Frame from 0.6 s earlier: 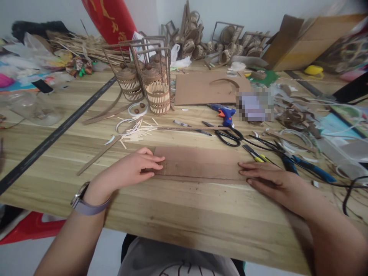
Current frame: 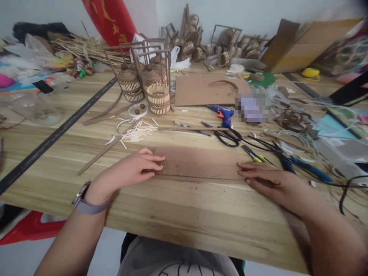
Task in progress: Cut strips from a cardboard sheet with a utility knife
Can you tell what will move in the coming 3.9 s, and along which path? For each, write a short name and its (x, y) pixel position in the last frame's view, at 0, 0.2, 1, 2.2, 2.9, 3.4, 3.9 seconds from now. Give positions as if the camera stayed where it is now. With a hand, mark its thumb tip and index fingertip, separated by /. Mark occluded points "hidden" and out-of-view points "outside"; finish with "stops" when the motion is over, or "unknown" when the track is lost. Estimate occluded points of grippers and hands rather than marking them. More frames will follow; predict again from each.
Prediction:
wide cardboard guide strip: (200, 173) (199, 176) (208, 182) (195, 175) stops
black and clear pen: (193, 128) (193, 128) (193, 128) (193, 128) (194, 125) (304, 176) (266, 196)
long thin cardboard strip: (194, 128) (194, 128) (194, 128) (191, 106) (196, 115) stops
left hand: (154, 171)/(163, 173) (155, 168)/(161, 172) (196, 165)/(222, 171) unknown
right hand: (249, 179)/(238, 175) (248, 179)/(237, 175) (248, 178)/(237, 174) (204, 117)/(200, 115) (201, 131)/(203, 130) (267, 158)/(260, 157) (219, 180)/(219, 184)

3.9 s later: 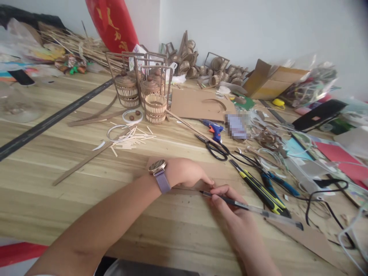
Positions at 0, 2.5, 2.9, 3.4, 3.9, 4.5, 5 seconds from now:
black and clear pen: (252, 209) (259, 227) (256, 222) (205, 214) (177, 208) (179, 210) (205, 213)
right hand: (211, 193)/(211, 197) (235, 193)/(229, 186) (230, 191)/(225, 185) (174, 195)/(175, 198) (148, 191)/(151, 193) (153, 190)/(155, 195) (180, 202)/(183, 198)

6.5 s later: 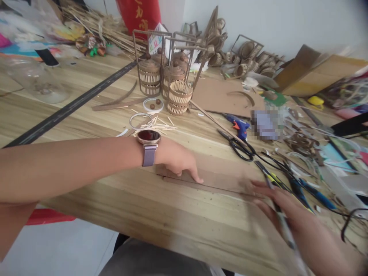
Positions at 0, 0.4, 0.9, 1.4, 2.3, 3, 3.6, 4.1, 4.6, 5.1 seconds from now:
rectangular cardboard sheet: (209, 170) (209, 170) (209, 170) (209, 170) (215, 177) (203, 172) (197, 171) (196, 176) stops
wide cardboard guide strip: (207, 182) (203, 171) (200, 142) (204, 140) (203, 147) stops
black and clear pen: (281, 217) (267, 206) (238, 163) (202, 138) (207, 132) stops
yellow and black utility knife: (275, 182) (275, 182) hidden hidden (292, 186) (296, 241) (257, 214) (212, 187) (251, 213) (253, 231)
left hand: (179, 171)/(200, 184) (185, 176)/(204, 177) (179, 200)/(190, 205) (205, 202)/(208, 202) (196, 192)/(203, 162) (189, 185)/(198, 156) (192, 172)/(199, 148) (203, 164)/(202, 143) stops
right hand: (248, 197)/(243, 190) (243, 181)/(238, 183) (233, 155)/(229, 156) (221, 137)/(220, 137) (275, 182)/(276, 185) (264, 214)/(244, 202) (228, 195)/(219, 192) (209, 188)/(207, 187) (228, 184)/(223, 189) (235, 209)/(227, 205)

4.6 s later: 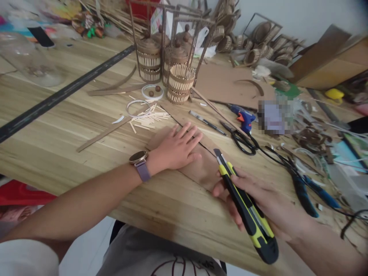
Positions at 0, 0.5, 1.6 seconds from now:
yellow and black utility knife: (246, 207) (245, 224) (209, 180)
right hand: (225, 176)/(219, 182) (230, 201)/(222, 197) (205, 181)/(207, 182)

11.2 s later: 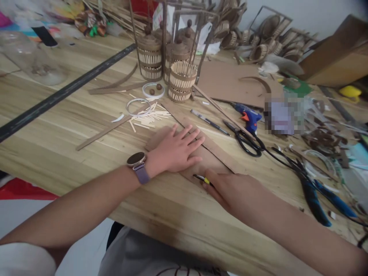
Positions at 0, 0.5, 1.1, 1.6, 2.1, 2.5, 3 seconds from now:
yellow and black utility knife: (208, 182) (209, 184) (203, 183) (237, 207) (281, 237) (282, 267) (239, 216)
left hand: (202, 159)/(204, 138) (202, 159)/(205, 138) (202, 160)/(204, 138) (202, 160)/(204, 139) (200, 159)/(203, 139) (207, 159)/(205, 157) (176, 146)/(173, 147)
right hand: (208, 185)/(209, 185) (208, 186)/(208, 185) (226, 195)/(206, 184) unknown

